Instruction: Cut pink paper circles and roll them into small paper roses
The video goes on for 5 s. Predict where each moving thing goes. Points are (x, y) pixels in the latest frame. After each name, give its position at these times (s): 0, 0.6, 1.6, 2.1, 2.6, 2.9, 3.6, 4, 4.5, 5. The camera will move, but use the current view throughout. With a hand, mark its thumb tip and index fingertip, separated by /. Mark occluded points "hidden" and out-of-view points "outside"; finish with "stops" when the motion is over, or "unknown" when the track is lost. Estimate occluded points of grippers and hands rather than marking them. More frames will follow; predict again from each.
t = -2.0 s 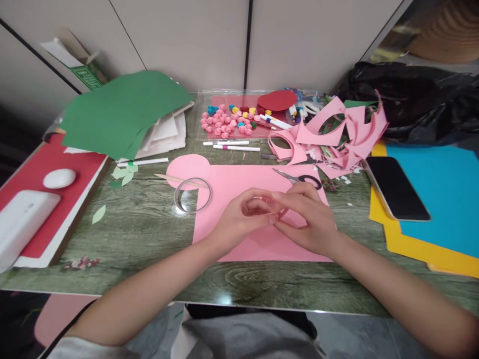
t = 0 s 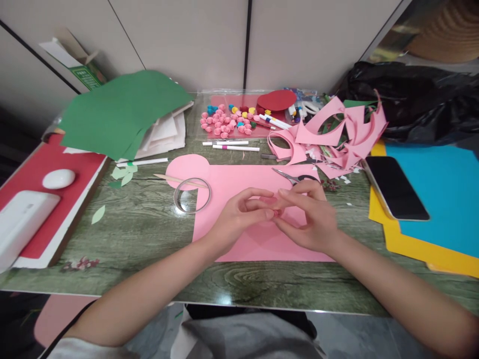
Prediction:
right hand: (274, 212)/(280, 188) (275, 212)/(275, 188) (270, 212)/(271, 183) (270, 210)/(271, 181) (272, 210)/(269, 188) (271, 217)/(267, 188) (273, 209)/(272, 185) (272, 212)/(270, 189) (273, 212)/(268, 186) (273, 213)/(263, 193)

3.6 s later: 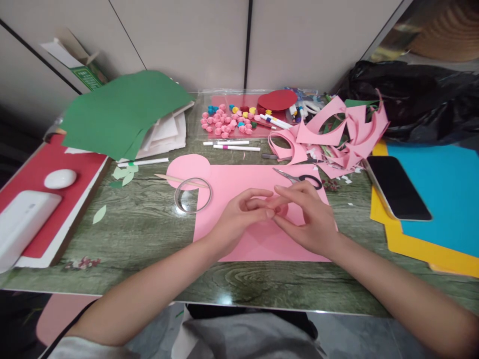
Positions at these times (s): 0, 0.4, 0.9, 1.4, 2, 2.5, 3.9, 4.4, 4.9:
right hand: (274, 209)/(273, 185) (273, 212)/(271, 189) (274, 212)/(269, 186) (274, 213)/(264, 192) (275, 208)/(267, 191) (272, 212)/(263, 192) (272, 210)/(263, 189) (272, 205)/(270, 183) (273, 210)/(269, 185)

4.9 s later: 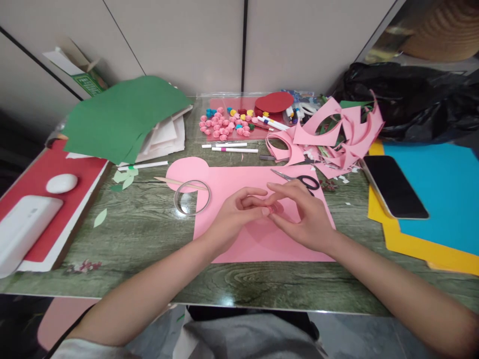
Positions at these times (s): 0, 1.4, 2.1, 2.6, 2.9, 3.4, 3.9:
left hand: (270, 212)/(268, 195) (270, 211)/(269, 194) (271, 214)/(271, 196) (271, 211)/(270, 196) (271, 210)/(269, 196) (275, 215)/(272, 198) (275, 223)/(275, 204)
right hand: (271, 211)/(265, 186) (271, 211)/(266, 184) (271, 214)/(264, 187) (269, 214)/(263, 185) (269, 212)/(263, 183) (268, 211)/(259, 187) (271, 219)/(255, 193)

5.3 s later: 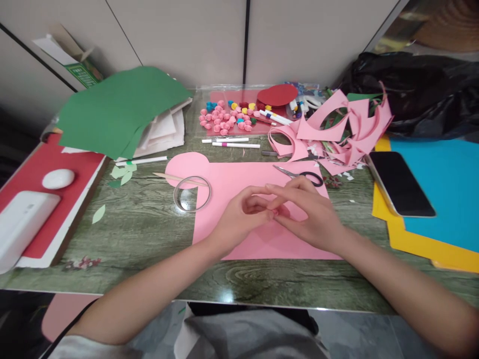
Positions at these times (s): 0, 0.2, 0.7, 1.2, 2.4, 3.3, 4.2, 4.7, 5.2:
pink paper spiral rose: (278, 212) (279, 211) (275, 213) (276, 209) (272, 202) (271, 203) (269, 201) (270, 198) (270, 204)
left hand: (278, 213)/(276, 195) (280, 213)/(275, 195) (277, 218)/(277, 198) (277, 213)/(271, 195) (271, 206)/(263, 187) (275, 208)/(264, 187) (270, 205)/(260, 189) (270, 204)/(263, 195) (272, 207)/(265, 189)
right hand: (271, 209)/(260, 184) (272, 207)/(261, 186) (274, 215)/(258, 189) (275, 207)/(263, 184) (277, 206)/(271, 175) (278, 208)/(272, 171) (272, 206)/(273, 173) (273, 201)/(279, 173) (274, 207)/(271, 172)

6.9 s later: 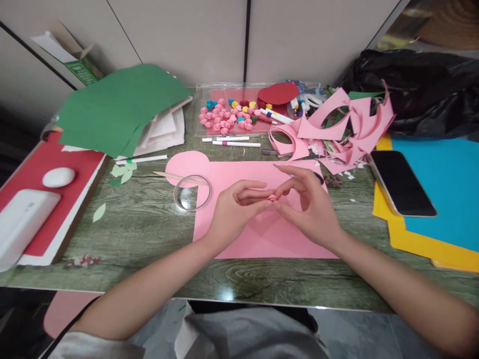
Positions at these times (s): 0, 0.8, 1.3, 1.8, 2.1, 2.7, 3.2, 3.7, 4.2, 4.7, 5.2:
right hand: (276, 202)/(280, 167) (277, 205)/(280, 166) (275, 205)/(276, 166) (274, 203)/(278, 165) (274, 205)/(277, 165) (275, 204)/(277, 166) (275, 205)/(274, 167) (283, 202)/(292, 166) (275, 203)/(279, 165) (273, 197)/(280, 163) (275, 203)/(272, 169)

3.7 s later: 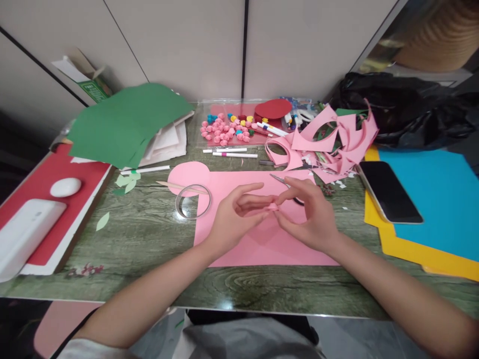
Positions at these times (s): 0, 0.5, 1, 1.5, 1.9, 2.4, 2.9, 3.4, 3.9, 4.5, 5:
pink paper spiral rose: (272, 207) (268, 208) (265, 205) (267, 210) (273, 212) (268, 212) (274, 213) (268, 208) (275, 217) stops
left hand: (272, 216)/(263, 188) (271, 212)/(261, 191) (268, 211)/(259, 190) (267, 214)/(266, 195) (270, 219)/(264, 196) (261, 216)/(271, 199) (269, 223)/(271, 204) (261, 214)/(272, 202) (267, 227)/(274, 206) (268, 228)/(267, 194) (272, 218)/(260, 190)
right hand: (278, 210)/(284, 179) (271, 212)/(274, 177) (269, 206)/(275, 175) (272, 212)/(267, 180) (277, 215)/(292, 173) (275, 214)/(274, 179) (280, 215)/(294, 188) (275, 212)/(271, 190) (281, 217)/(285, 206) (279, 217)/(279, 221) (277, 220)/(279, 226)

